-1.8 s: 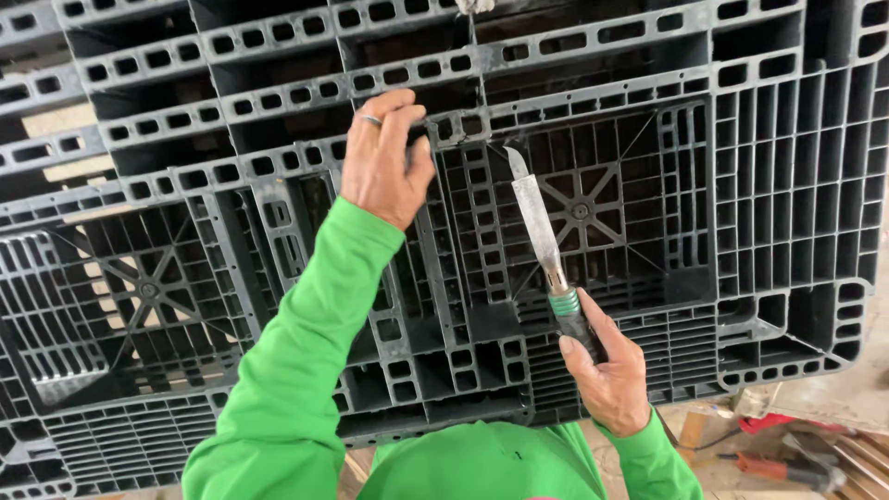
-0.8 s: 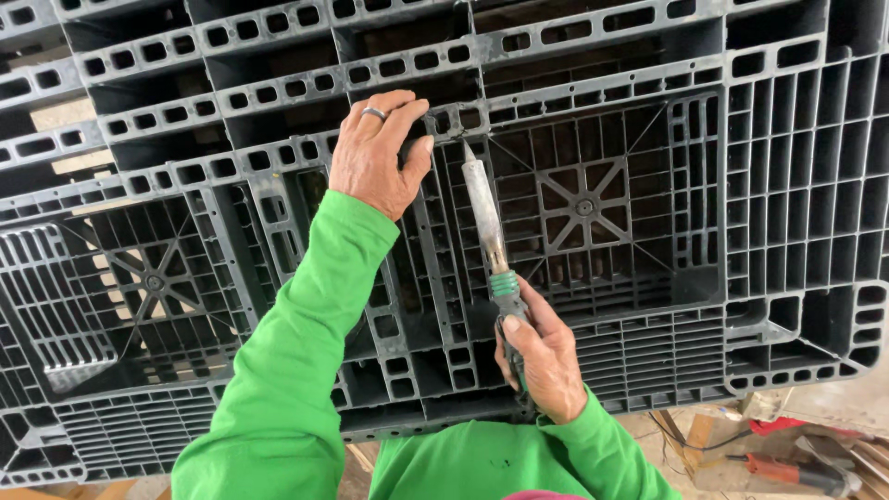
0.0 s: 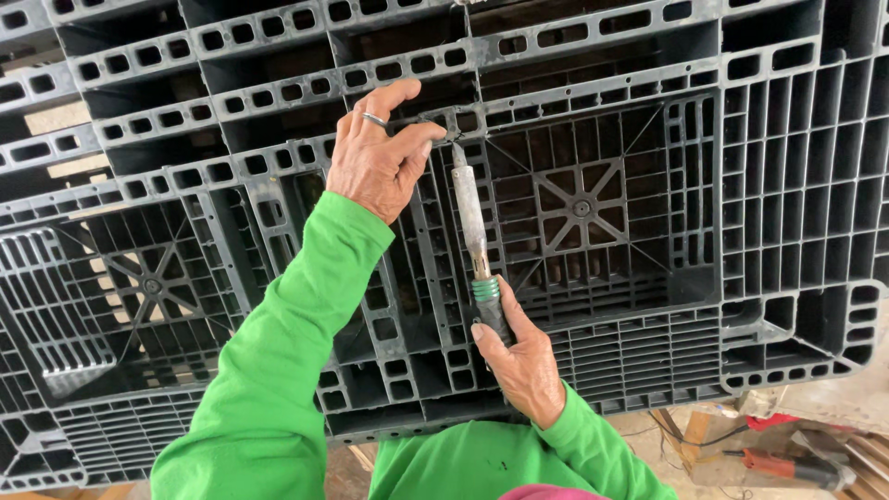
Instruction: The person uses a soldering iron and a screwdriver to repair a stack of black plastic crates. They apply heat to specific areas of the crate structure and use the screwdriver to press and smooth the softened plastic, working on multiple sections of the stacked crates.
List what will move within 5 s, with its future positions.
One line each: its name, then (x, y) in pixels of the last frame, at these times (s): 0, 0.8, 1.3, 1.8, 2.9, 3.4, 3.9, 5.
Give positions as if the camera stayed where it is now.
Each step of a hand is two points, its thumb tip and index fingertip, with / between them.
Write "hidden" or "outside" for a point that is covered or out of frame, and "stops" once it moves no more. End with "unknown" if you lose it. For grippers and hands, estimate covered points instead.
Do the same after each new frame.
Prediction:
soldering iron with green and black handle: (482, 269) (480, 262) (483, 258) (509, 238) outside outside stops
screwdriver with clear yellowish handle: hidden hidden hidden hidden outside outside hidden (576, 335)
left hand: (427, 146)/(435, 135) (423, 148)/(432, 136) (427, 145)/(435, 138) (426, 138)/(437, 127) (810, 458)/(858, 461) (824, 451)/(870, 449) (871, 454)/outside (469, 274)/(467, 211)
right hand: (477, 332)/(496, 278) (480, 323)/(493, 272) (485, 319)/(496, 268) (529, 286)/(523, 239) outside outside outside (584, 332)/(580, 306)

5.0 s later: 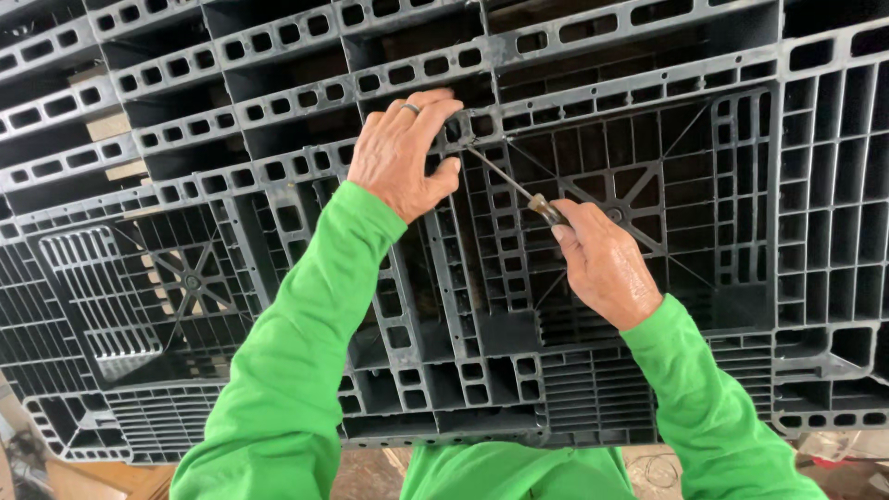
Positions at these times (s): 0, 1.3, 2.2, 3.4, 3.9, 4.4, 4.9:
soldering iron with green and black handle: outside outside outside outside outside outside (666, 285)
screwdriver with clear yellowish handle: (536, 203) (455, 223) (437, 208) (409, 275) (467, 237) (537, 189) (449, 152)
left hand: (454, 166)/(452, 102) (440, 169)/(445, 121) (439, 177)/(454, 142) (381, 242)/(382, 229) unknown
right hand: (559, 229)/(556, 205) (451, 262)/(462, 271) (417, 219)/(396, 234) (556, 299)/(528, 291) outside outside (699, 350)/(715, 301)

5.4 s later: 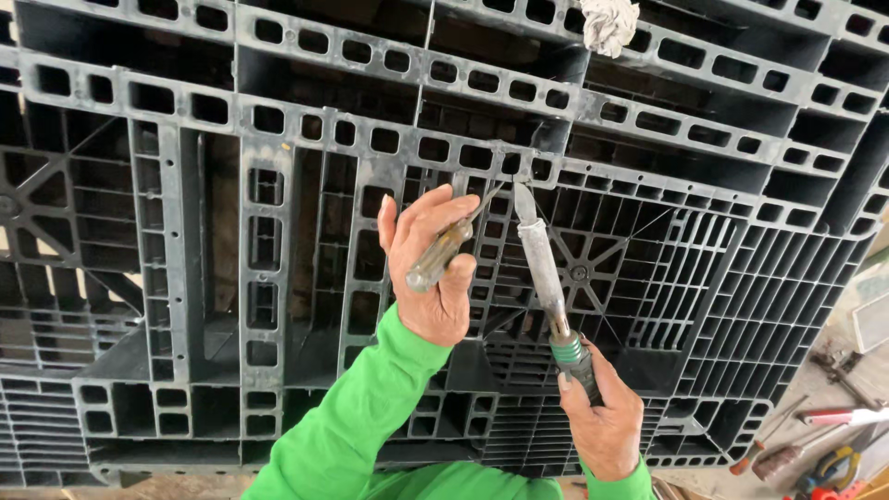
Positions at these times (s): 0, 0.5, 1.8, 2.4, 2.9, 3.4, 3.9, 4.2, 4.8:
soldering iron with green and black handle: (560, 325) (558, 318) (554, 313) (561, 318) (555, 315) (555, 313) (566, 310) (563, 310) (559, 304)
screwdriver with clear yellowish handle: (463, 229) (461, 229) (454, 230) (454, 226) (454, 227) (454, 224) (482, 223) (476, 222) (475, 214)
left hand: (470, 261)/(470, 206) (471, 262)/(469, 205) (463, 256)/(464, 206) (464, 254)/(463, 199) (464, 257)/(463, 197) (468, 254)/(462, 197) (496, 236)/(477, 198) (498, 229)/(482, 180) (496, 220)/(485, 179)
right hand: (564, 376)/(578, 338) (563, 372)/(576, 333) (558, 367)/(566, 332) (566, 374)/(571, 340) (560, 370)/(568, 337) (559, 366)/(568, 333) (573, 363)/(583, 332) (570, 362)/(580, 331) (563, 354)/(568, 329)

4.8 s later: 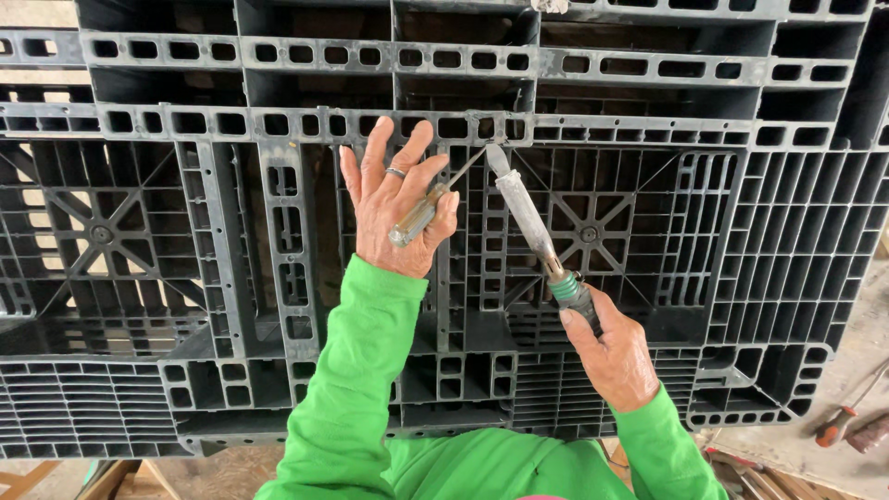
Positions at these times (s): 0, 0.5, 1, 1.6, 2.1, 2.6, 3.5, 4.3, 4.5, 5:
soldering iron with green and black handle: (556, 268) (616, 326) (591, 279) (568, 246) (564, 236) (563, 247) (572, 250) (576, 239) (574, 243) (569, 243)
screwdriver with clear yellowish handle: (439, 193) (441, 190) (444, 187) (445, 182) (447, 179) stops
right hand: (567, 314)/(572, 291) (580, 389)/(588, 330) (573, 341)/(611, 291) (579, 311)/(598, 248) (576, 301)/(592, 240) (572, 306)/(590, 244) (578, 310)/(600, 249) (585, 299)/(603, 240) (585, 304)/(601, 243) (580, 306)/(597, 243)

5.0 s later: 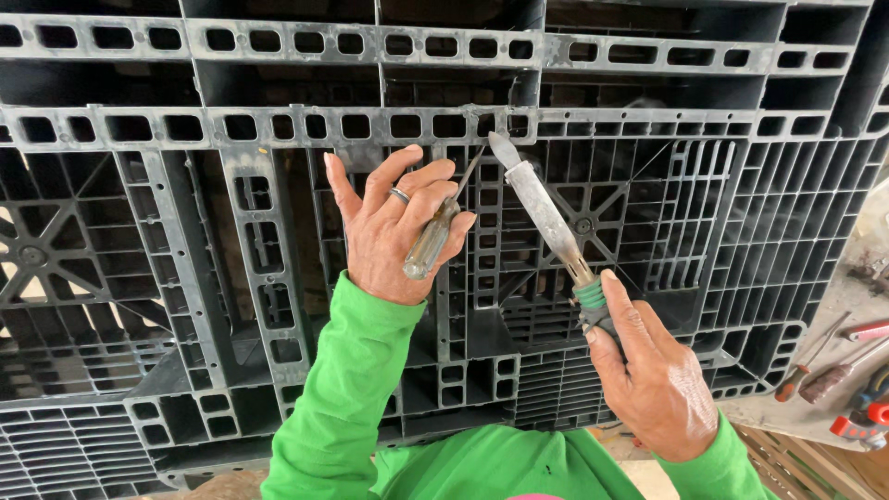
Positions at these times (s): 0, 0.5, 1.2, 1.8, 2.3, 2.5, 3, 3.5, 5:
soldering iron with green and black handle: (581, 271) (578, 263) (574, 275) (579, 274) (592, 252) (586, 247) (611, 229) (614, 232) (599, 247)
right hand: (596, 337)/(611, 272) (591, 329)/(609, 263) (585, 336)/(603, 278) (586, 333)/(607, 277) (607, 317)/(622, 254) (601, 310)/(615, 245) (629, 298)/(645, 234) (634, 295)/(648, 230) (624, 311)/(633, 246)

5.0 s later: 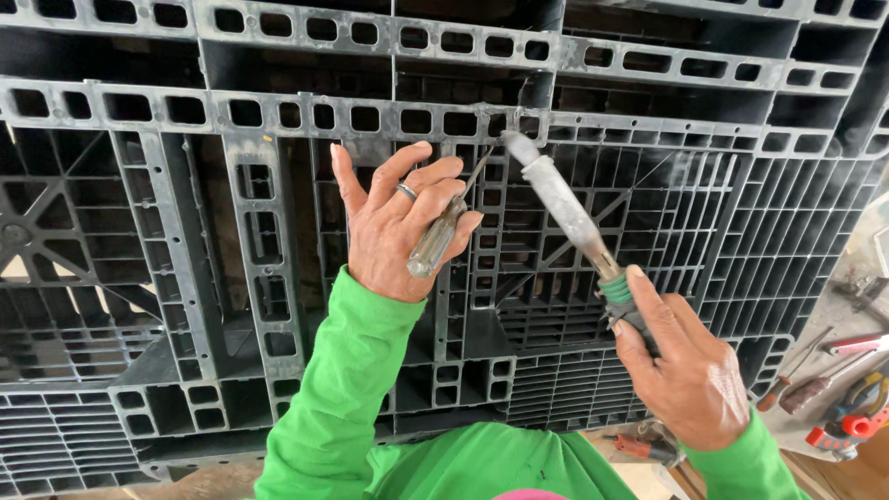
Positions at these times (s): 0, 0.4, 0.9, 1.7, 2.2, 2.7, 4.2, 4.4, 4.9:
soldering iron with green and black handle: (604, 264) (588, 287) (577, 286) (579, 291) (577, 280) (570, 293) (549, 298) stops
screwdriver with clear yellowish handle: (457, 206) (438, 216) (434, 225) (439, 223) (442, 214) (438, 216) (435, 212) stops
left hand: (476, 217)/(459, 186) (461, 224)/(440, 200) (457, 238)/(435, 212) (464, 236)/(447, 210) (466, 228)/(447, 202) (464, 230)/(444, 201) stops
right hand: (623, 328)/(638, 266) (604, 341)/(617, 293) (594, 339)/(602, 300) (593, 334)/(602, 298) (589, 322)/(598, 287) (579, 343)/(595, 300) (566, 360)/(569, 308) stops

